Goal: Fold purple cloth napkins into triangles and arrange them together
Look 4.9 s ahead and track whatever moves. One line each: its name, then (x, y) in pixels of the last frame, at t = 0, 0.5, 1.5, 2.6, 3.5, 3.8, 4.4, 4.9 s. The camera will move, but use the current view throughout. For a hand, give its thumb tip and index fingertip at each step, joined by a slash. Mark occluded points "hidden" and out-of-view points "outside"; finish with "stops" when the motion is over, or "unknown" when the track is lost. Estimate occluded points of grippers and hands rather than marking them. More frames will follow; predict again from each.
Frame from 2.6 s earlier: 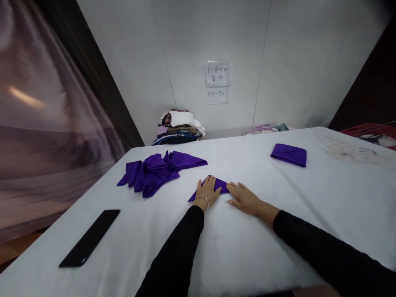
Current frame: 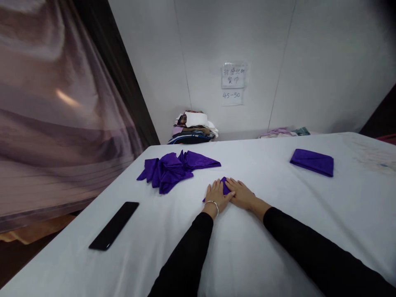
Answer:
purple cloth napkin: (225, 187) (223, 191) (232, 208) (230, 211) (227, 205) (227, 206) (231, 205) (235, 203)
left hand: (232, 192)/(222, 182) (220, 200)/(211, 186) (217, 225)/(226, 201) (215, 189)/(214, 187) (209, 187)/(211, 179) (210, 186)/(212, 179) (220, 189)/(220, 182) (238, 206)/(233, 192)
right hand: (227, 196)/(225, 182) (224, 200)/(225, 183) (235, 225)/(233, 197) (247, 208)/(242, 198) (245, 201)/(243, 195) (245, 201)/(243, 195) (247, 196)/(245, 192) (251, 194)/(250, 190)

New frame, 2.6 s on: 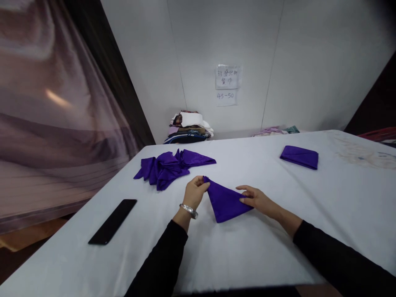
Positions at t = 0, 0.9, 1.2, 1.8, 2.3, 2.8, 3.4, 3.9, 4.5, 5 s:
purple cloth napkin: (225, 202) (222, 199) (222, 200) (225, 198) (229, 196) (226, 192) (228, 194) (227, 197) (225, 184) (246, 189)
left hand: (210, 183)/(209, 181) (205, 183)/(206, 175) (206, 182)/(208, 175) (215, 183)/(215, 178) (232, 199)/(227, 186) (229, 200)/(229, 188) (228, 197)/(225, 185) (225, 190)/(225, 187) (223, 177)/(220, 182) (245, 184)/(244, 183)
right hand: (240, 199)/(235, 191) (238, 194)/(237, 189) (238, 194)/(237, 189) (241, 189)/(239, 186) (244, 187)/(243, 185) (222, 211)/(218, 191) (242, 204)/(239, 185) (241, 203)/(238, 185) (247, 184)/(249, 176) (251, 185)/(247, 179)

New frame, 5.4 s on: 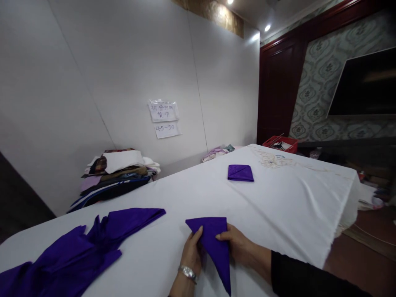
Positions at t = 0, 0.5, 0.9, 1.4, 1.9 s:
purple cloth napkin: (214, 238) (217, 229) (218, 219) (211, 221) (205, 218)
left hand: (204, 227)/(205, 225) (200, 219)/(195, 215) (202, 231)/(198, 222) (210, 223)/(209, 220) (204, 218)/(202, 216)
right hand: (218, 240)/(212, 227) (221, 229)/(214, 216) (225, 214)/(214, 202) (217, 211)/(207, 202) (217, 219)/(210, 225)

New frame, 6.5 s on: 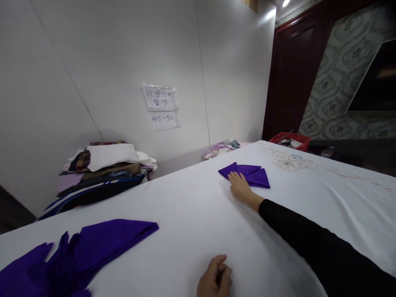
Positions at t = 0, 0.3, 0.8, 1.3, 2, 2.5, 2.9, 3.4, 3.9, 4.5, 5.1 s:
purple cloth napkin: (108, 241) (108, 241) (108, 241) (108, 241) (108, 241) (108, 241) (111, 248) (105, 282) outside outside outside
right hand: (232, 186)/(229, 176) (240, 189)/(240, 180) (240, 189)/(240, 182) (240, 188)/(239, 183) (238, 210)/(234, 201) (191, 270)/(183, 263) (154, 239)/(150, 228) (158, 264)/(162, 270) outside outside outside

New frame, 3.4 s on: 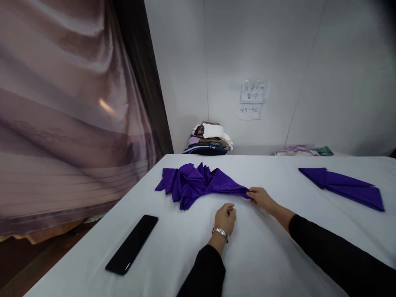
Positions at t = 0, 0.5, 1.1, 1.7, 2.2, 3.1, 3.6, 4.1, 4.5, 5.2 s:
purple cloth napkin: (224, 184) (237, 203) (240, 215) (241, 218) (256, 218) (254, 220) (257, 220) (264, 221) (264, 223) (269, 231)
left hand: (233, 210)/(235, 206) (227, 210)/(227, 205) (218, 214)/(217, 208) (225, 219)/(223, 213) (229, 221)/(226, 216) (277, 230)/(276, 220) (276, 248)/(271, 234) (263, 238)/(266, 240) (240, 214)/(239, 216) (210, 246)/(207, 257)
right hand: (247, 193)/(248, 197) (279, 235)/(273, 234) (262, 230)/(262, 238) (261, 234)/(261, 239) (282, 227)/(285, 232) (279, 232)/(283, 235) (282, 222)/(287, 228) (289, 217)/(288, 225) (280, 225)/(277, 223) (325, 234)/(324, 231)

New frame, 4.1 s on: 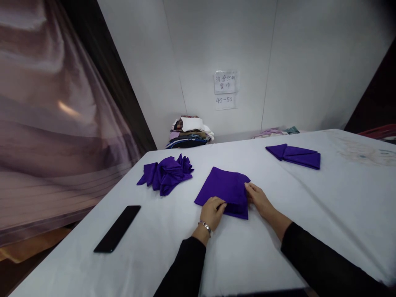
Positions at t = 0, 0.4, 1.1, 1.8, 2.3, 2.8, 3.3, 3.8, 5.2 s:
purple cloth napkin: (225, 191) (226, 192) (231, 199) (231, 201) (230, 199) (229, 198) (227, 204) (231, 128) (241, 201)
left hand: (225, 204)/(228, 205) (206, 189)/(207, 191) (184, 218)/(182, 226) (196, 182)/(197, 181) (194, 182)/(196, 183) (195, 208)/(193, 209) (196, 214)/(193, 216) (181, 100)/(177, 90) (196, 195)/(197, 196)
right hand: (244, 185)/(245, 191) (238, 191)/(238, 191) (273, 193)/(274, 191) (251, 176)/(248, 177) (252, 173)/(256, 176) (271, 191)/(276, 194) (283, 233)/(277, 225) (308, 87)/(303, 88) (301, 187)/(301, 186)

